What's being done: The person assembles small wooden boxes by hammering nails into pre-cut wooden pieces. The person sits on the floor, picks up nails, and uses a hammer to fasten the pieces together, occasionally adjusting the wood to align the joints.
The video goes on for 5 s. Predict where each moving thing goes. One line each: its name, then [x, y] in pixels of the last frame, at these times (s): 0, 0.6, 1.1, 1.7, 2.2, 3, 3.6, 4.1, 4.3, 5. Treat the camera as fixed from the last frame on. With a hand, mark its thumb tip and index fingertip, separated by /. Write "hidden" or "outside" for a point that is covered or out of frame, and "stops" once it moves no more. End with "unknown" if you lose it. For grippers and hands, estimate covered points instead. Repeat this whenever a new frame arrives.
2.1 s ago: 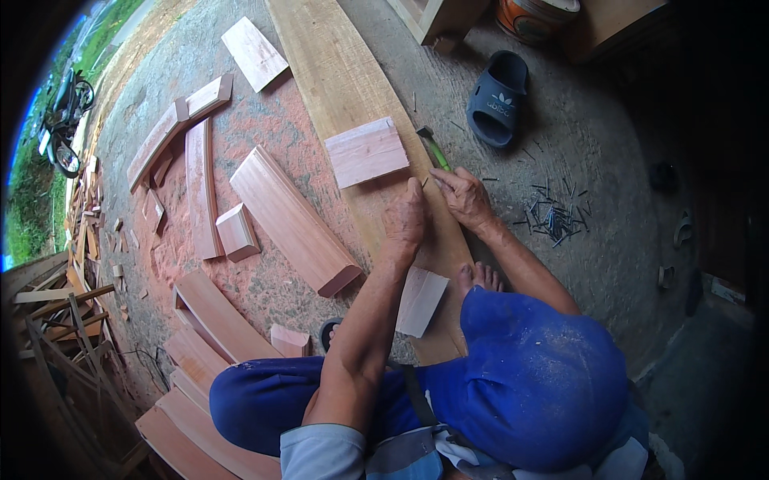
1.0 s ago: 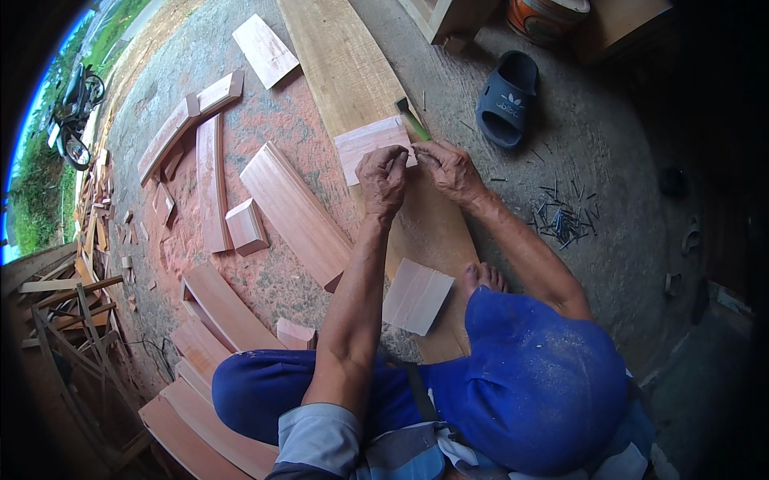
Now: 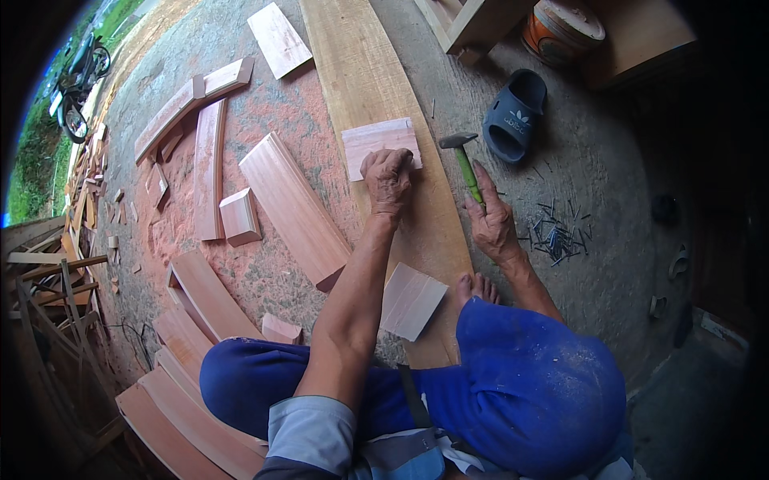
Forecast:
hammer with green handle: [470, 178] [436, 176] [440, 169] [447, 170] [465, 254] [465, 254] [465, 254] [465, 254] [465, 254] [436, 234]
small rectangular wooden box piece: [381, 146] [381, 146] [386, 146] [389, 138] [381, 131] [388, 126] [395, 125] [389, 128] stops
small metal nail: [411, 158] [410, 162] hidden hidden hidden hidden hidden [356, 117] stops
small metal nail: hidden hidden hidden hidden hidden hidden [549, 216] [499, 192] [483, 199] [339, 205]
left hand: [408, 160]/[408, 154] [413, 164]/[413, 156] [414, 169]/[403, 138] [409, 176]/[398, 139] [392, 161]/[402, 134] [373, 157]/[360, 139] [397, 146]/[394, 131] [490, 195]/[490, 195] [487, 196]/[489, 200] [343, 201]/[343, 202]
right hand: [470, 199]/[475, 164] [455, 202]/[444, 166] [461, 201]/[453, 163] [454, 210]/[448, 169] [469, 250]/[467, 235] [538, 225]/[536, 219] [549, 221]/[549, 218] [518, 206]/[517, 203] [494, 199]/[494, 199] [443, 253]/[442, 225]

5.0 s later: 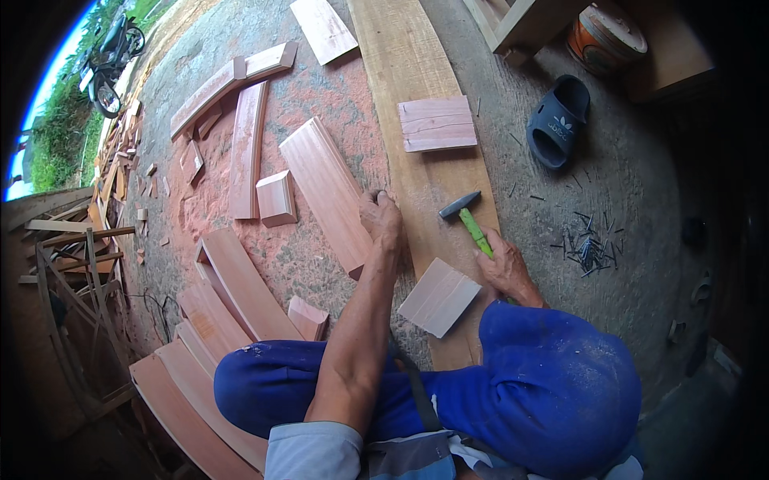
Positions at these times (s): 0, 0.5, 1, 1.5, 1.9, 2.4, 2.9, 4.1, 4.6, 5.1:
hammer with green handle: [476, 233] [417, 186] [410, 185] [435, 183] [509, 190] [505, 168] [529, 180] [480, 94] [486, 99] [469, 100]
small metal nail: [379, 194] [396, 183] [394, 182] [392, 179] [431, 145] [442, 105] [452, 99] [453, 102] [453, 99] hidden
left hand: [383, 190]/[383, 192] [394, 184]/[394, 185] [396, 183]/[398, 186] [398, 179]/[399, 178] [430, 149]/[431, 144] [436, 111]/[438, 104] [451, 106]/[448, 101] [454, 108]/[454, 102] [446, 112]/[447, 99] [476, 133]/[446, 94]
right hand: [479, 252]/[480, 224] [450, 212]/[437, 176] [450, 211]/[429, 179] [460, 210]/[456, 175] [501, 206]/[511, 180] [498, 184]/[503, 160] [522, 206]/[530, 179] [501, 144]/[491, 102] [505, 150]/[496, 109] [500, 144]/[490, 107]

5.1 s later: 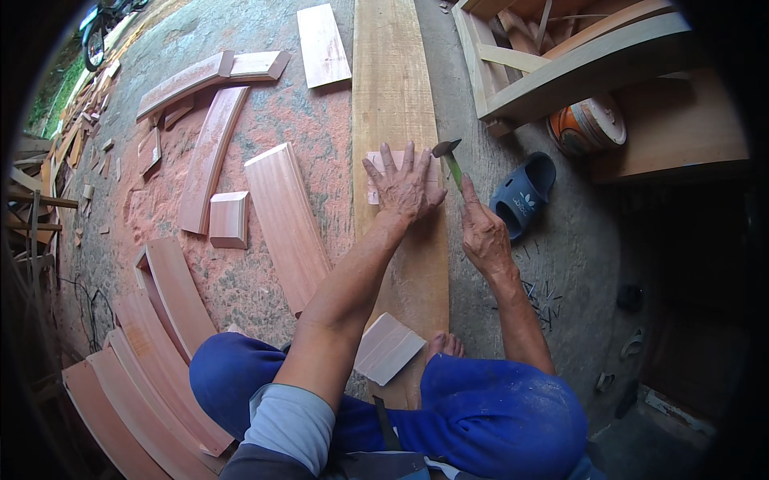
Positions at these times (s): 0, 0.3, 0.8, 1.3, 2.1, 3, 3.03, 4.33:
hammer with green handle: [458, 175] [460, 172] [461, 165] [457, 256] [456, 313] [456, 313] [456, 313] [438, 289]
small rectangular wooden box piece: [402, 176] [406, 177] [402, 178] [383, 174] stops
small metal nail: hidden hidden hidden hidden [512, 304] [476, 232] [478, 236] [408, 185]
left hand: [442, 194]/[423, 150] [437, 191]/[426, 153] [435, 191]/[425, 154] [424, 189]/[405, 148] [420, 201]/[419, 181] [465, 239]/[470, 228] [471, 246]/[476, 235] [409, 188]/[407, 183]
right hand: [466, 213]/[466, 176] [466, 210]/[467, 174] [467, 207]/[469, 167] [444, 274]/[453, 243] [513, 308]/[515, 306] [513, 297]/[517, 295] [509, 292]/[512, 291] [426, 300]/[431, 291]

